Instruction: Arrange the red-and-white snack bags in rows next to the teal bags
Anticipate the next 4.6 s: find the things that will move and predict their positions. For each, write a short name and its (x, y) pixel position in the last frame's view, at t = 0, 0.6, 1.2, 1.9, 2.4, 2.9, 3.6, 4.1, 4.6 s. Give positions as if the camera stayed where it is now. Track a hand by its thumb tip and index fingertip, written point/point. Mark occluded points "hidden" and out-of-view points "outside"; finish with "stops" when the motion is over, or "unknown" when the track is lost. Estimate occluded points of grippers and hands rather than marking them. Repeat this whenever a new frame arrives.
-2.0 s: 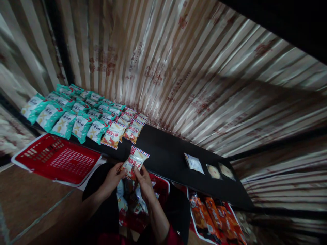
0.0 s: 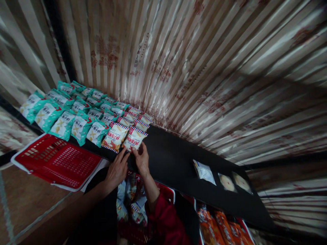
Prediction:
left hand: (125, 163)/(130, 153) (125, 160)/(130, 151) (125, 160)/(131, 151) (125, 159)/(130, 150) (125, 160)/(130, 151) (121, 159)/(119, 146) (120, 148)/(119, 136) (124, 144)/(124, 133) (124, 144)/(123, 133)
right hand: (133, 148)/(139, 141) (134, 148)/(140, 141) (135, 147)/(140, 140) (134, 147)/(141, 140) (135, 147)/(141, 141) (142, 143)/(146, 139) (140, 140)/(146, 137) (137, 140)/(140, 136) (137, 141)/(142, 137)

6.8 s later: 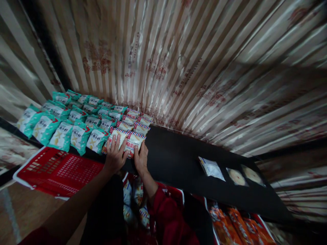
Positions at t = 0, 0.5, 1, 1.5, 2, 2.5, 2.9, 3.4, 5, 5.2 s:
red-and-white snack bag: hidden hidden (137, 192) (138, 192) (141, 193) (147, 202) (148, 214) (149, 208) (144, 207) (144, 207)
left hand: (127, 151)/(126, 140) (133, 164)/(132, 152) (142, 219)/(148, 207) (137, 203)/(138, 189) (139, 205)/(140, 200) (135, 217)/(140, 202) (132, 221)/(142, 208) (139, 202)/(137, 200) (135, 193)/(135, 197) (134, 191)/(134, 193)
right hand: (136, 147)/(142, 141) (156, 174)/(157, 165) (158, 208)/(158, 201) (157, 210)/(157, 201) (158, 211)/(155, 201) (165, 200)/(153, 204) (160, 212)/(155, 208) (162, 210)/(157, 209) (158, 215)/(154, 216) (157, 215)/(153, 213)

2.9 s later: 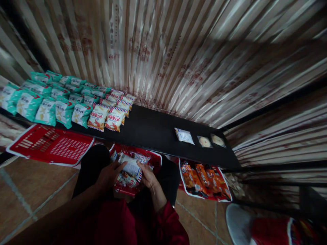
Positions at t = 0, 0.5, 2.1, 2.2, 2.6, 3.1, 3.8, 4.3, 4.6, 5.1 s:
red-and-white snack bag: (130, 166) (130, 161) (126, 160) (126, 160) (126, 158) (125, 161) (122, 163) (124, 164) (124, 166) (123, 168)
left hand: (117, 171)/(126, 163) (121, 157)/(121, 157) (118, 151)/(119, 154) (117, 150)/(118, 153) (119, 154)/(118, 149) (124, 162)/(123, 157) (119, 160)/(121, 157) unknown
right hand: (138, 161)/(135, 161) (138, 159)/(136, 161) (134, 161)/(133, 165) (134, 161)/(133, 163) (134, 161)/(133, 164) (129, 165)/(127, 169) (125, 168)/(125, 162) (126, 171)/(125, 163) (126, 171)/(125, 166) (129, 170)/(131, 163)

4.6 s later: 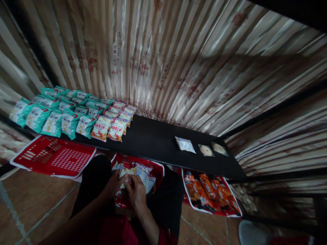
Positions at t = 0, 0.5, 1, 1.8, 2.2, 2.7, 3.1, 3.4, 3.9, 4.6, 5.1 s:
red-and-white snack bag: (126, 178) (124, 180) (124, 179) (131, 170) (132, 170) (133, 167) (139, 160) (140, 157) (140, 150) (142, 139) (143, 132)
left hand: (127, 174)/(125, 174) (127, 173)/(128, 173) (129, 172)/(130, 173) (130, 162)/(131, 163) (132, 158)/(132, 162) (132, 155)/(132, 159) (135, 162)/(135, 162) (135, 165)/(135, 164) (133, 155)/(134, 155) (134, 144)/(134, 143) (135, 138)/(137, 135)
right hand: (128, 183)/(126, 178) (131, 181)/(133, 175) (128, 182)/(129, 168) (135, 169)/(134, 167) (137, 167)/(134, 168) (135, 168)/(132, 169) (141, 163)/(139, 164) (142, 160)/(140, 161) (142, 154)/(141, 153) (143, 143)/(143, 144) (144, 136)/(144, 138)

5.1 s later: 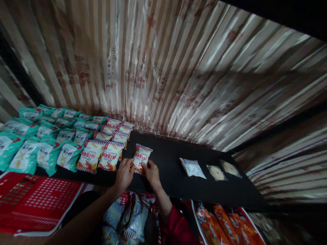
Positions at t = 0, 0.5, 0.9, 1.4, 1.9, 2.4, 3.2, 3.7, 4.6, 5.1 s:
red-and-white snack bag: (141, 159) (142, 146) (142, 137) (141, 134) (141, 132) (139, 131) (139, 131) (136, 133) stops
left hand: (132, 165)/(134, 161) (135, 156)/(137, 149) (137, 150)/(139, 143) (136, 146)/(138, 139) (138, 144)/(139, 137) (136, 143)/(137, 137) (136, 144)/(137, 138) (139, 156)/(140, 150) (137, 221)/(142, 208) (127, 242)/(133, 222)
right hand: (143, 163)/(142, 164) (144, 149)/(144, 151) (144, 142)/(144, 142) (143, 138)/(143, 138) (143, 136)/(143, 136) (141, 135)/(141, 135) (140, 138)/(143, 132) (143, 149)/(143, 143) (143, 212)/(136, 201) (141, 227)/(142, 214)

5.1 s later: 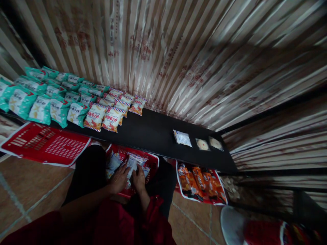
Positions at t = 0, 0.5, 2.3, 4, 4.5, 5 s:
red-and-white snack bag: (133, 165) (130, 168) (127, 172) (123, 169) (115, 174) (111, 183)
left hand: (125, 179)/(130, 169) (125, 174)/(127, 167) (124, 165)/(128, 162) (124, 157)/(124, 161) (118, 158)/(118, 164) (118, 174)/(116, 175)
right hand: (136, 172)/(137, 165) (136, 175)/(134, 173) (139, 173)/(133, 170) unknown

